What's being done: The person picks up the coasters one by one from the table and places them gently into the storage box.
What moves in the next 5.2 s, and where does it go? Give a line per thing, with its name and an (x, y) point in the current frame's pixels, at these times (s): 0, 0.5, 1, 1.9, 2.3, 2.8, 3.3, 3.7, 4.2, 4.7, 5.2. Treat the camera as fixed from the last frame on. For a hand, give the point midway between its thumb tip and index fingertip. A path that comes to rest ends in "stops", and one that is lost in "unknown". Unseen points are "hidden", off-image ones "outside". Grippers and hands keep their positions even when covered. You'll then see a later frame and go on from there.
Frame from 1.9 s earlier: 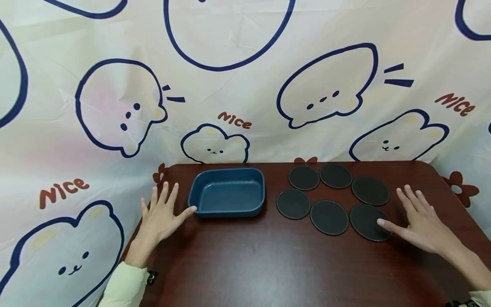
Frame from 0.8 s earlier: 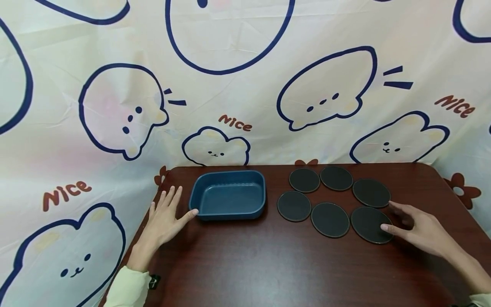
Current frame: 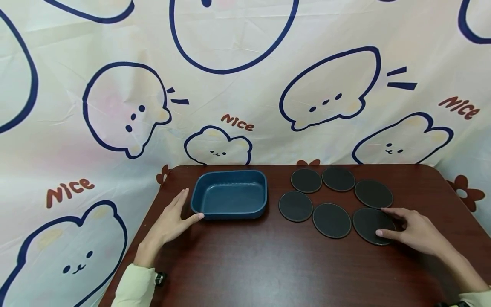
round black coaster: (374, 226) (374, 226) (373, 226) (375, 228) (378, 228) (371, 217) (368, 205) (359, 197) (350, 193) (340, 190) (330, 187)
right hand: (375, 220) (372, 223) (370, 221) (371, 219) (376, 218) (375, 208) (371, 199) (366, 192) (357, 188) (348, 185) (340, 182)

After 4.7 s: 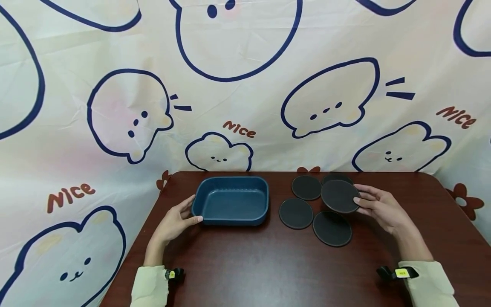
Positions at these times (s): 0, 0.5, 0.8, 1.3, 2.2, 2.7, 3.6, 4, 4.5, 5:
round black coaster: (341, 196) (331, 193) (327, 191) (313, 190) (292, 188) (280, 188) (265, 189) (261, 190) (257, 189) (254, 191)
right hand: (349, 191) (341, 189) (336, 188) (322, 185) (300, 184) (288, 184) (273, 183) (269, 183) (265, 182) (261, 184)

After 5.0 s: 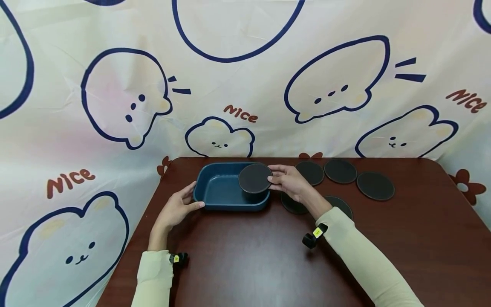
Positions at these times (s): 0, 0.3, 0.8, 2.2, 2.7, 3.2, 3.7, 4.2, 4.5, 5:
round black coaster: (255, 178) (254, 178) (251, 181) (249, 188) (250, 193) stops
right hand: (263, 171) (261, 171) (257, 173) (251, 178) (261, 171) (300, 176) (324, 185) (327, 200) (327, 206) (330, 202)

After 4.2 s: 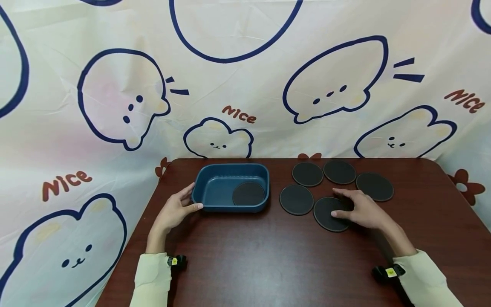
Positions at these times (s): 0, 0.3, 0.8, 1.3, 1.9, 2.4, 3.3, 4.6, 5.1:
round black coaster: (333, 214) (333, 213) (333, 211) (336, 211) (339, 204) (340, 194) (339, 186) (317, 183) (310, 182)
right hand: (326, 201) (326, 207) (329, 202) (334, 203) (342, 196) (346, 189) (345, 182) (325, 178) (318, 175)

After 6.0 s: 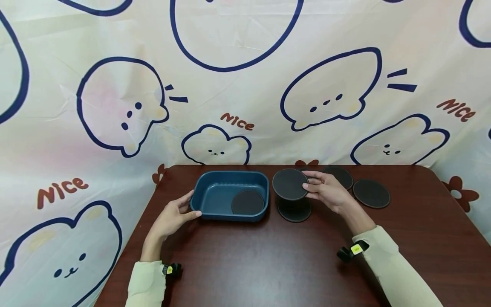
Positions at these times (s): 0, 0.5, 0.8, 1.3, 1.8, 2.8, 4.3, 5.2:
round black coaster: (291, 184) (282, 185) (277, 185) (268, 187) (260, 189) (249, 192) (248, 197) (249, 203)
right hand: (298, 178) (290, 178) (286, 179) (275, 179) (267, 181) (254, 181) (248, 185) (276, 178)

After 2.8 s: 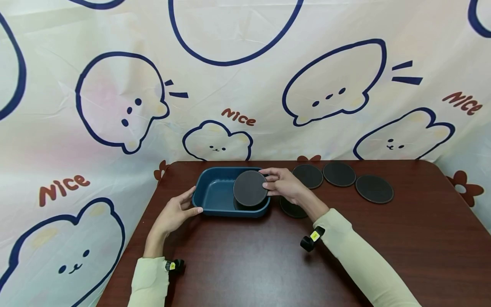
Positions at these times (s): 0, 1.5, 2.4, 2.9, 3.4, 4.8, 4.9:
round black coaster: (251, 188) (250, 193) (250, 199) stops
right hand: (256, 178) (250, 181) (277, 175) (312, 176) (346, 173) (377, 172) (374, 175)

